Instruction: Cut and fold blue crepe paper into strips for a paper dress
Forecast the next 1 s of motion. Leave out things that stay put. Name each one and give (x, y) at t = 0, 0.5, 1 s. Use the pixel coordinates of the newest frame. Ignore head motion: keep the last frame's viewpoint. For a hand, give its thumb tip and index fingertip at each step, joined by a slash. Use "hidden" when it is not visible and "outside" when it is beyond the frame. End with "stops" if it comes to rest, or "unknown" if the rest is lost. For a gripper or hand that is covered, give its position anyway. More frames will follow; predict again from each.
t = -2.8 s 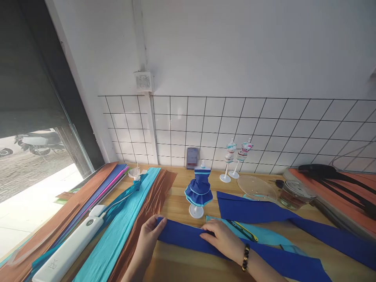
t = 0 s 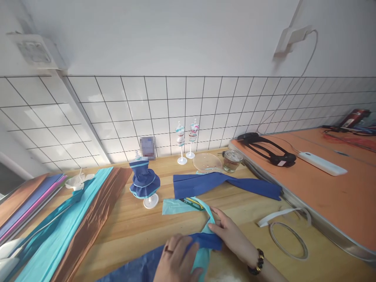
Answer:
blue paper strip with turquoise trim: (154, 262) (150, 268) (146, 271)
turquoise crepe paper strip: (209, 227) (199, 231) (201, 242)
left hand: (196, 265)/(196, 244) (192, 231)/(191, 238) (191, 231)/(188, 239)
right hand: (208, 223)/(207, 208) (207, 234)/(211, 217) (204, 255)/(206, 223)

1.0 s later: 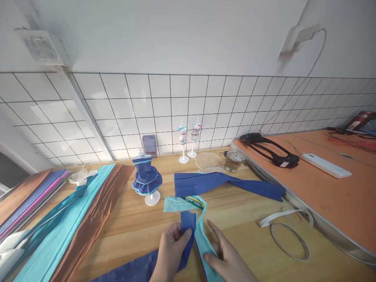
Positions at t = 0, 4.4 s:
turquoise crepe paper strip: (201, 239) (188, 202)
left hand: (193, 228)/(190, 236) (185, 200)/(194, 193)
right hand: (205, 252)/(207, 221) (200, 234)/(191, 212)

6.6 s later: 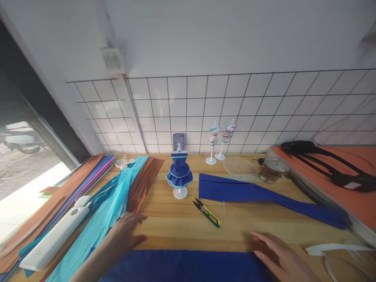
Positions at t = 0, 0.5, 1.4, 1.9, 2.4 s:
blue paper strip with turquoise trim: (185, 266) (188, 269) (197, 230) (201, 240) (206, 238)
left hand: (144, 234)/(146, 219) (152, 261)/(150, 259) unknown
right hand: (257, 252)/(251, 237) (267, 267)/(267, 273) (298, 248)/(293, 245) (291, 259)/(283, 256) (225, 280)/(215, 264)

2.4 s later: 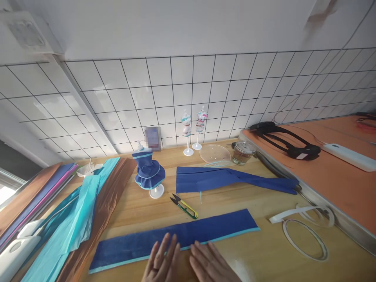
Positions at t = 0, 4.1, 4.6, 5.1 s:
blue paper strip with turquoise trim: (182, 235) (186, 239) (181, 241) (186, 242)
left hand: (171, 268)/(178, 250) (93, 260)/(92, 269) (94, 266)/(89, 263) (129, 263)/(125, 242)

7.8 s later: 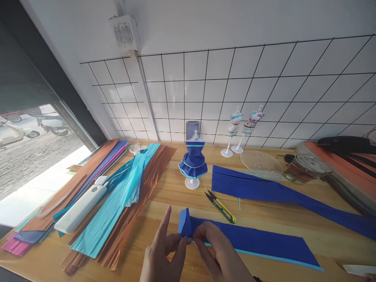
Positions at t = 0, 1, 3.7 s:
blue paper strip with turquoise trim: (245, 239) (246, 241) (216, 238)
left hand: (184, 235)/(168, 207) (184, 238)/(170, 210) (136, 231)/(132, 223)
right hand: (198, 239)/(197, 248) (195, 243)/(196, 253) outside/(320, 266)

